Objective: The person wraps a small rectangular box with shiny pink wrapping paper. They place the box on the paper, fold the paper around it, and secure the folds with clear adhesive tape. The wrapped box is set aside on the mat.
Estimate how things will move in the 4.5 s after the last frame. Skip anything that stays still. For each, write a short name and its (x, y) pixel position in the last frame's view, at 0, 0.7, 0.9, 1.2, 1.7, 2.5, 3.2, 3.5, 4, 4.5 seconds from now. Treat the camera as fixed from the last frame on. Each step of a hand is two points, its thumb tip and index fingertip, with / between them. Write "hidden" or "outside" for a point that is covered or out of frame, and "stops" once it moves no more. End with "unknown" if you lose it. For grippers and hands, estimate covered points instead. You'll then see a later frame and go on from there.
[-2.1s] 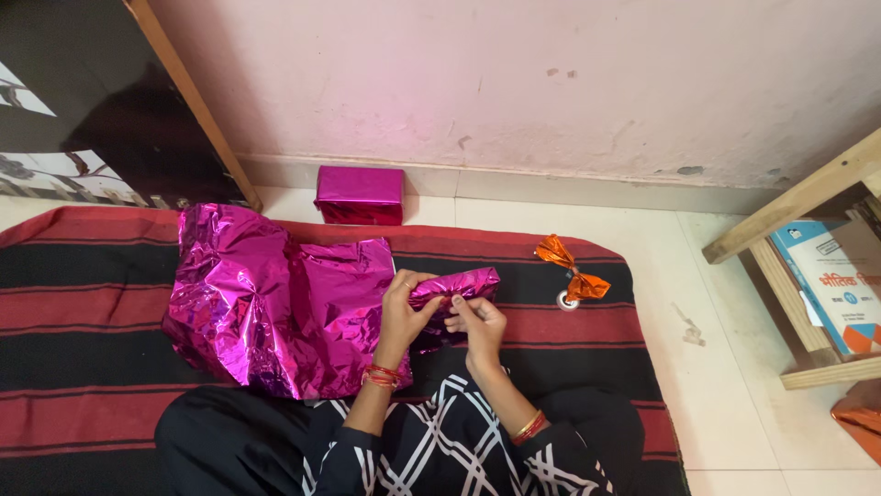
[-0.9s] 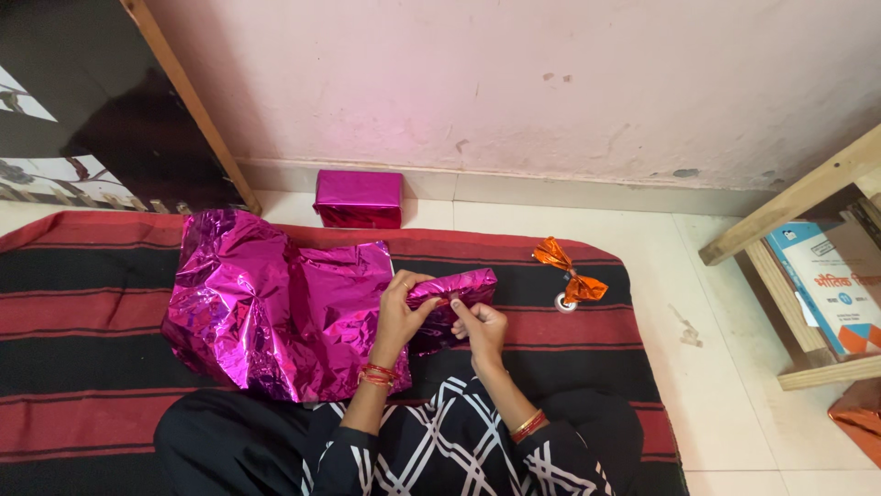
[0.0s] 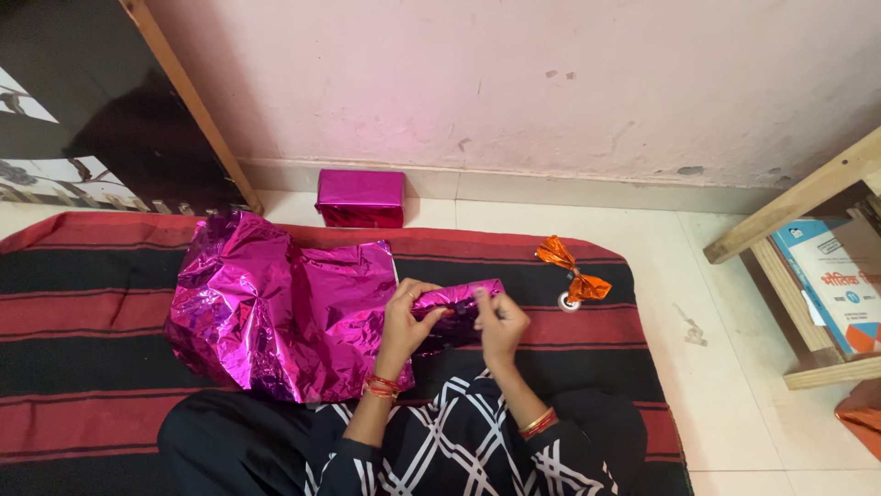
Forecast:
flat pink foil-wrapped box: (458, 303) (439, 299) (432, 306) (413, 283) (398, 265) (354, 186) stops
shiny pink wrapping paper sheet: (282, 310) (282, 310) (282, 310) (282, 310) (282, 310) (282, 310) (282, 310) (282, 310) (301, 316) (298, 309)
left hand: (445, 311)/(436, 289) (378, 301)/(369, 282) (377, 308)/(368, 288) (364, 283)/(351, 251) (354, 277)/(340, 250) (321, 213)/(309, 189) (314, 216)/(299, 204) (309, 255)/(296, 245) (248, 291)/(199, 295) (243, 292)/(203, 300)
right hand: (481, 290)/(486, 318) (506, 276)/(483, 285) (487, 289)/(458, 297) (471, 294)/(470, 271) (456, 294)/(458, 271) (397, 227)/(407, 201) (393, 228)/(407, 201) (394, 266)/(399, 246) (373, 321)/(395, 298) (382, 335)/(392, 317)

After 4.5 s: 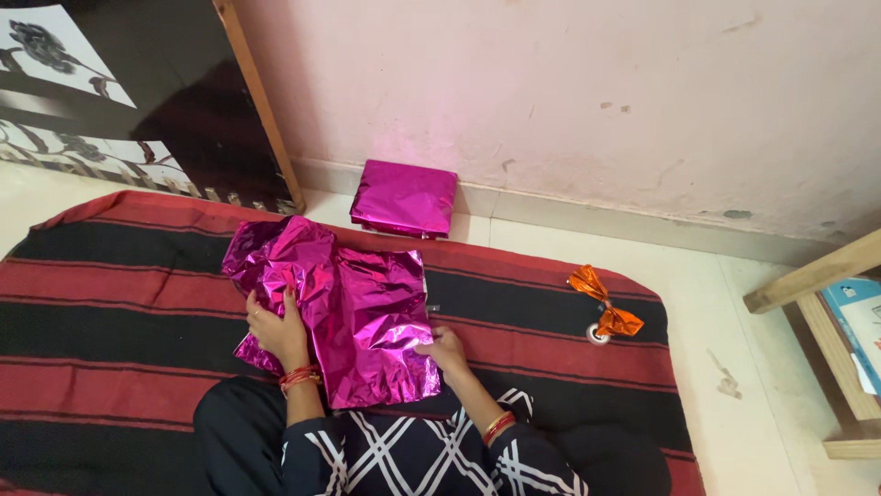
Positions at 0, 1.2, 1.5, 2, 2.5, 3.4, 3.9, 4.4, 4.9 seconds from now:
shiny pink wrapping paper sheet: (335, 311) (338, 312) (360, 300) (448, 313) (460, 310) (481, 334) (474, 310) (493, 299) (502, 292)
black and red product box: hidden hidden hidden (316, 349) (316, 349) (350, 341) (385, 348) (421, 351) (438, 345)
left hand: (290, 290)/(252, 293) (296, 300)/(259, 301) (327, 294)/(293, 277) (404, 315)/(396, 290) (426, 319)/(423, 315) (384, 369)/(344, 292) (387, 333)/(350, 281) (395, 323)/(383, 301) (414, 324)/(389, 301)
right hand: (414, 348)/(425, 332) (422, 368)/(422, 362) (469, 328)/(465, 317) (558, 354)/(556, 311) (574, 346)/(575, 326) (635, 326)/(645, 319) (604, 319)/(620, 307) (456, 377)/(460, 327) (505, 339)/(506, 326)

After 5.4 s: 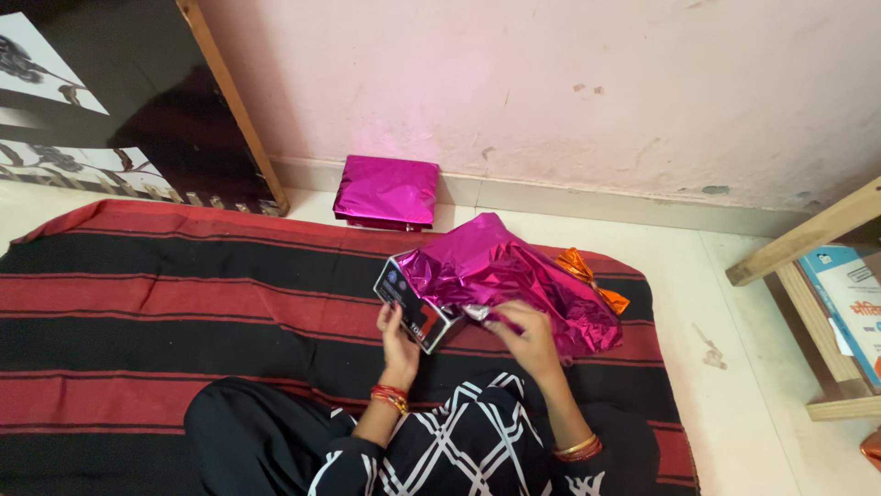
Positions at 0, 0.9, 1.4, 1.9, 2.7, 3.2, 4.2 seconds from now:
shiny pink wrapping paper sheet: (509, 282) (516, 291) (510, 293) (493, 267) (503, 276) (532, 294) (359, 290)
black and red product box: (416, 304) (632, 318) stops
left hand: (395, 307)/(389, 302) (449, 266)/(433, 255) (452, 254)/(454, 250) (448, 316)/(425, 283) (484, 325)/(463, 287) (476, 343)/(497, 318) (260, 316)/(237, 301)
right hand: (488, 326)/(492, 311) (503, 359)/(496, 345) (500, 368)/(492, 355) (521, 295)/(527, 283) (524, 304)/(520, 292) (588, 304)/(618, 291) (432, 333)/(454, 297)

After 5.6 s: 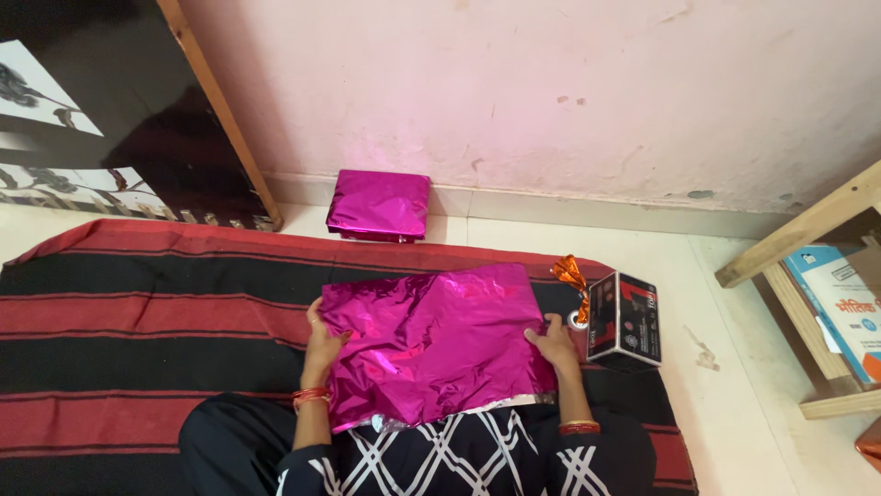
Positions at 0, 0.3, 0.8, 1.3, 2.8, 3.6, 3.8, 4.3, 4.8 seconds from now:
shiny pink wrapping paper sheet: (435, 344) (450, 337) (461, 331) (455, 327) (462, 328) (461, 328) (452, 327) (450, 347) (459, 337)
left hand: (352, 331)/(324, 296) (365, 319)/(361, 286) (374, 318)/(366, 292) (370, 319)/(360, 285) (442, 295)/(436, 268) (394, 280)/(376, 254) (373, 280)/(357, 254) (361, 328)/(329, 311) (366, 345)/(348, 345)
right hand: (523, 330)/(549, 311) (544, 324)/(558, 295) (544, 349)/(564, 310) (519, 362)/(527, 344) (434, 286)/(435, 259) (515, 272)/(531, 250) (515, 272)/(531, 249) (510, 285)/(529, 258) (492, 362)/(497, 312)

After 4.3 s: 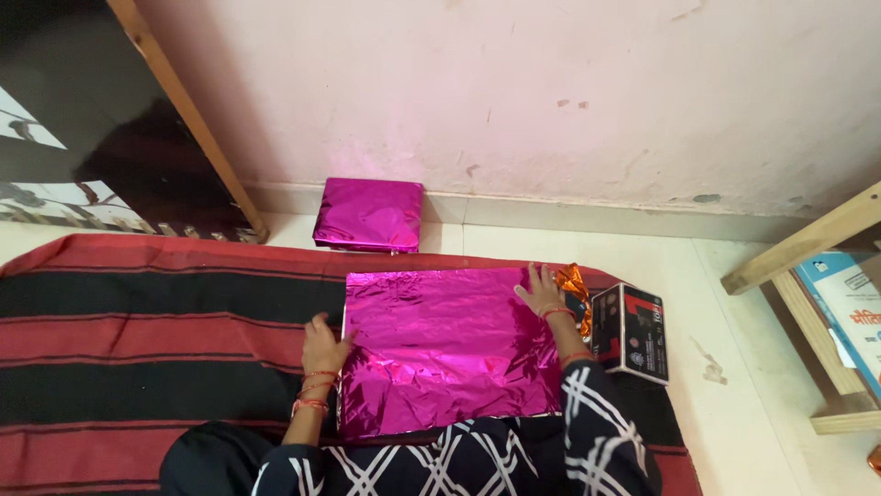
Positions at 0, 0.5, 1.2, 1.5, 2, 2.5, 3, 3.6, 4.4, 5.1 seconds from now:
shiny pink wrapping paper sheet: (449, 350) (458, 339) (456, 333) (452, 333) (452, 330) (455, 321) (451, 314) (439, 328) (453, 315) (452, 319)
left hand: (356, 333)/(322, 316) (362, 350)/(344, 350) (356, 332)/(342, 328) (356, 349)/(337, 336) (353, 349)/(335, 335) (365, 348)/(350, 330) (360, 346)/(340, 331) (363, 336)/(349, 308) (491, 320)/(485, 268) (496, 341)/(488, 296)
right hand: (510, 284)/(529, 256) (492, 365)/(496, 313) (478, 361)/(479, 330) (566, 345)/(572, 335) (547, 344)/(562, 339) (556, 315)/(566, 304) (556, 342)/(573, 318) (551, 352)/(566, 324) (545, 354)/(567, 318) (553, 338)/(570, 330)

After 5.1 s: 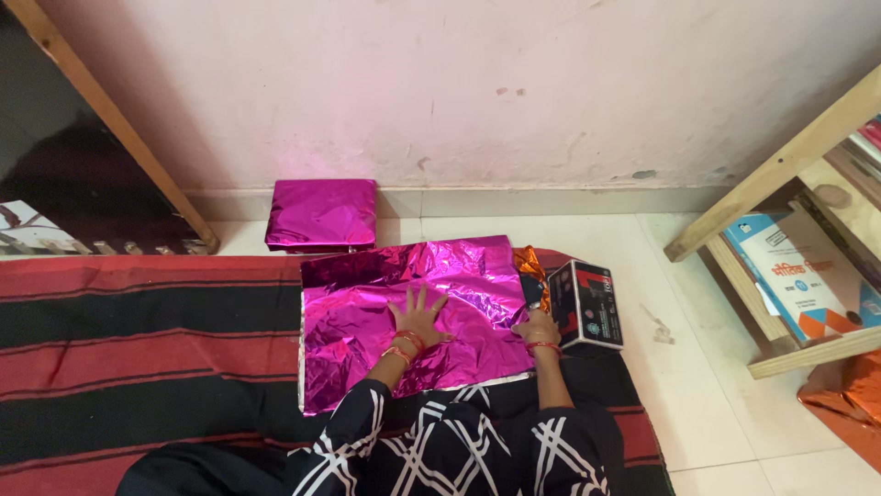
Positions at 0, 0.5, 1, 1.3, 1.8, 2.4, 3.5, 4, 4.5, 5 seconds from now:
black and red product box: (585, 306) (585, 306) (585, 306) (585, 306) (585, 306) (585, 306) (561, 268) (459, 296) (453, 298) (435, 297)
left hand: (457, 338)/(446, 295) (454, 338)/(444, 299) (423, 333)/(408, 299) (379, 337)/(354, 306) (376, 334)/(351, 305) (439, 363)/(435, 329) (434, 358)/(414, 320) (429, 359)/(410, 319) (417, 351)/(395, 315) (416, 352)/(395, 316)
right hand: (511, 329)/(527, 319) (474, 306)/(489, 277) (468, 317)/(472, 290) (465, 319)/(477, 289) (462, 319)/(490, 288) (461, 315)/(494, 280) (550, 279)/(600, 264) (440, 311)/(481, 273) (438, 322)/(472, 276) (414, 327)/(451, 280)

